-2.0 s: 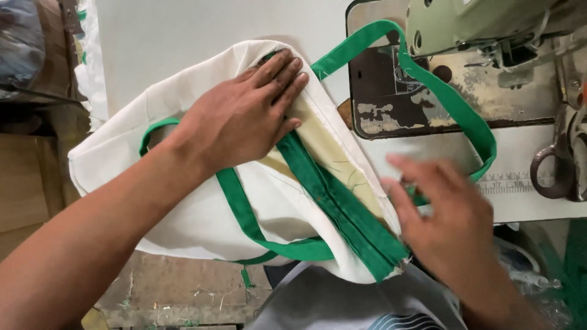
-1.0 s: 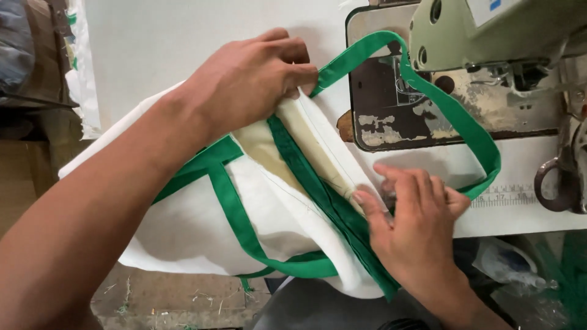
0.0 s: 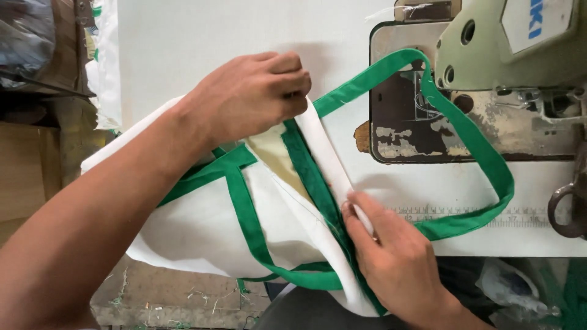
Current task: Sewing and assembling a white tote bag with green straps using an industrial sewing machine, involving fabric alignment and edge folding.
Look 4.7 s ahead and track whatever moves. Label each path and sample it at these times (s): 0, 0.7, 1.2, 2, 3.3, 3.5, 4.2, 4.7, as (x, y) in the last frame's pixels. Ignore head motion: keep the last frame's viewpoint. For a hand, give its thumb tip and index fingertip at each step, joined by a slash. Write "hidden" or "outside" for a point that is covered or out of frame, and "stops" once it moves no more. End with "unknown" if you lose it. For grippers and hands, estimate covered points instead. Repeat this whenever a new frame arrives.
white tote bag with green straps: (243, 183) (236, 193) (227, 181) (227, 166) (229, 170) (228, 172) (224, 171) (221, 172)
green zipper panel: (316, 188) (322, 210) (316, 183) (314, 193) (318, 171) (319, 172) (312, 161) (307, 160)
left hand: (301, 101)/(292, 102) (325, 170)/(313, 111) (321, 138)/(318, 84) (289, 185)/(299, 169) (328, 183)/(304, 130) (333, 191)/(315, 129) (334, 178)/(311, 109) (332, 184)/(304, 113)
right hand: (351, 217)/(349, 211) (356, 234)/(345, 212) (341, 199)/(326, 153) (338, 190)/(323, 135) (345, 178)/(325, 131) (350, 167)/(325, 132) (338, 182)/(322, 133) (337, 181)/(320, 132)

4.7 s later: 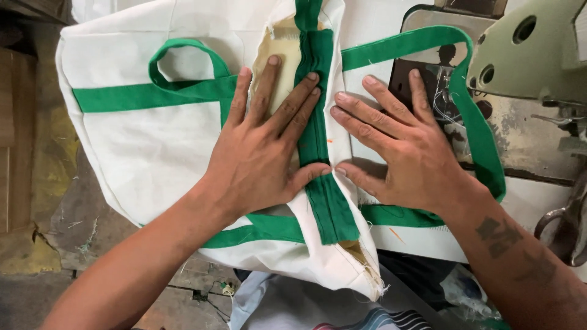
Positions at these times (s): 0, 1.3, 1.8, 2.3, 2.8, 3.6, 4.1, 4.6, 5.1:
left hand: (335, 169)/(319, 87) (333, 166)/(320, 91) (336, 173)/(322, 130) (340, 169)/(326, 126) (339, 169)/(328, 121) (342, 165)/(314, 139) (334, 159)/(315, 141) (335, 170)/(313, 140) (335, 171)/(316, 136)
right hand: (338, 167)/(332, 112) (336, 169)/(332, 114) (336, 170)/(331, 114) (346, 167)/(344, 114) (339, 174)/(335, 133) (362, 197)/(375, 150) (363, 256)/(374, 247) (359, 261)/(364, 252) (357, 262)/(354, 263)

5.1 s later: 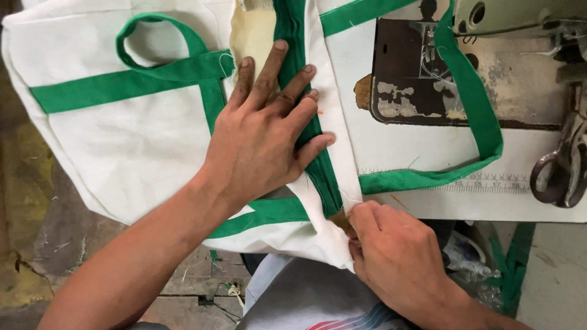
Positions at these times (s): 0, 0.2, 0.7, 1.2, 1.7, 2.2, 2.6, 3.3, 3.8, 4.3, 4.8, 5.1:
white tote bag with green straps: (200, 119) (203, 121) (201, 122) (204, 119) (206, 118) (204, 113) (245, 84) (243, 95) (316, 75) (317, 73) (319, 69) (323, 56)
green zipper panel: (305, 115) (304, 111) (305, 113) (309, 113) (308, 111) (309, 111) (339, 94) (352, 90) (419, 69) (421, 66) (426, 61) (432, 51)
left hand: (335, 138)/(310, 106) (335, 140)/(314, 103) (336, 140)/(318, 88) (338, 142)/(310, 96) (334, 139)/(311, 90) (335, 133)/(328, 57) (359, 118)/(366, 39) (374, 109)/(373, 33) (439, 96)/(451, 12) (437, 98)/(453, 7) (443, 89)/(453, 5) (448, 84)/outside
right hand: (366, 234)/(363, 234) (354, 236)/(349, 219) (338, 161)/(330, 115) (339, 159)/(332, 109) (339, 158)/(330, 114) (339, 158)/(332, 116) (469, 91)/(494, 86) (500, 90)/(567, 63) (437, 120)/(439, 88) (433, 117)/(449, 73) (435, 116)/(444, 75) (440, 110)/(448, 66)

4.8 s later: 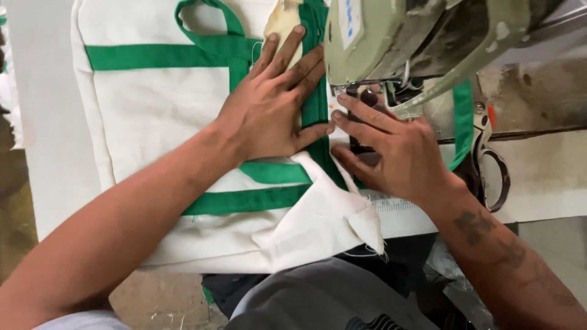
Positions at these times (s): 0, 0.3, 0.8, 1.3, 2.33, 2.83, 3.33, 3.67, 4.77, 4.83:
white tote bag with green straps: (223, 126) (226, 114) (227, 118) (228, 118) (229, 128) (230, 119) stops
green zipper panel: (316, 105) (318, 97) (318, 101) (319, 103) (320, 111) (321, 102) (326, 103) (327, 103) (323, 102) (321, 102)
left hand: (334, 127)/(326, 60) (339, 122)/(332, 45) (337, 119)/(330, 54) (337, 120)/(336, 53) (342, 131)/(337, 59) (343, 125)/(339, 45) (347, 127)/(344, 47) (347, 127)/(347, 49) (343, 127)/(344, 47) (343, 126)/(342, 47)
right hand: (337, 149)/(333, 115) (342, 143)/(339, 106) (342, 144)/(339, 107) (342, 141)/(343, 103) (357, 126)/(362, 95) (418, 52)/(373, 67) (405, 102)/(420, 75) (542, 217)/(527, 178) (399, 77)/(373, 75) (418, 60)/(367, 77)

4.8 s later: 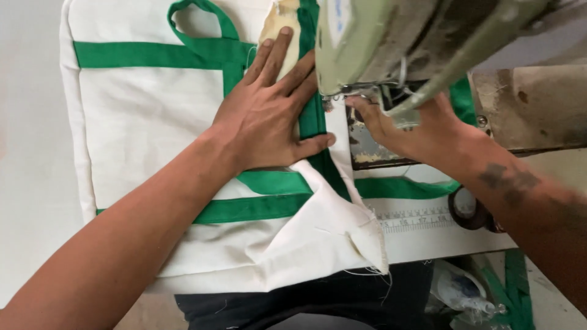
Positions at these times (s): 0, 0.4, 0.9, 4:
left hand: (335, 141)/(332, 61) (332, 142)/(320, 71) (332, 141)/(321, 71) (338, 136)/(332, 56)
right hand: (410, 74)/(360, 93) (422, 83)/(353, 120) (427, 91)/(359, 111) (399, 122)/(407, 93)

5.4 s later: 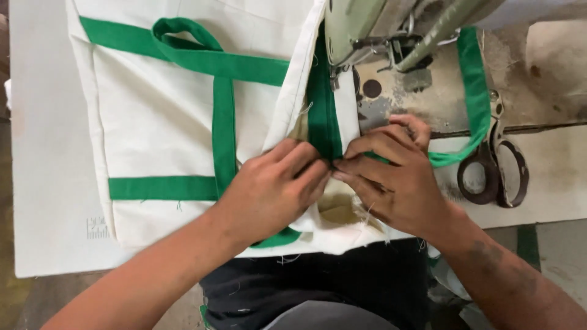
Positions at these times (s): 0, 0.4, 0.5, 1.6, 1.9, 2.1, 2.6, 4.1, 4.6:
left hand: (327, 169)/(317, 172) (311, 168)/(298, 159) (325, 197)/(309, 174) (300, 179)/(314, 175) (301, 167)/(311, 166) (308, 151)/(321, 151) (316, 170)/(342, 156) (297, 173)/(337, 161) (318, 175)/(333, 158)
right hand: (338, 170)/(338, 169) (350, 178)/(367, 145) (358, 190)/(389, 151) (341, 176)/(354, 156) (345, 164)/(353, 162) (350, 162)/(357, 164) (361, 160)/(356, 174) (350, 197)/(353, 175) (365, 193)/(360, 186)

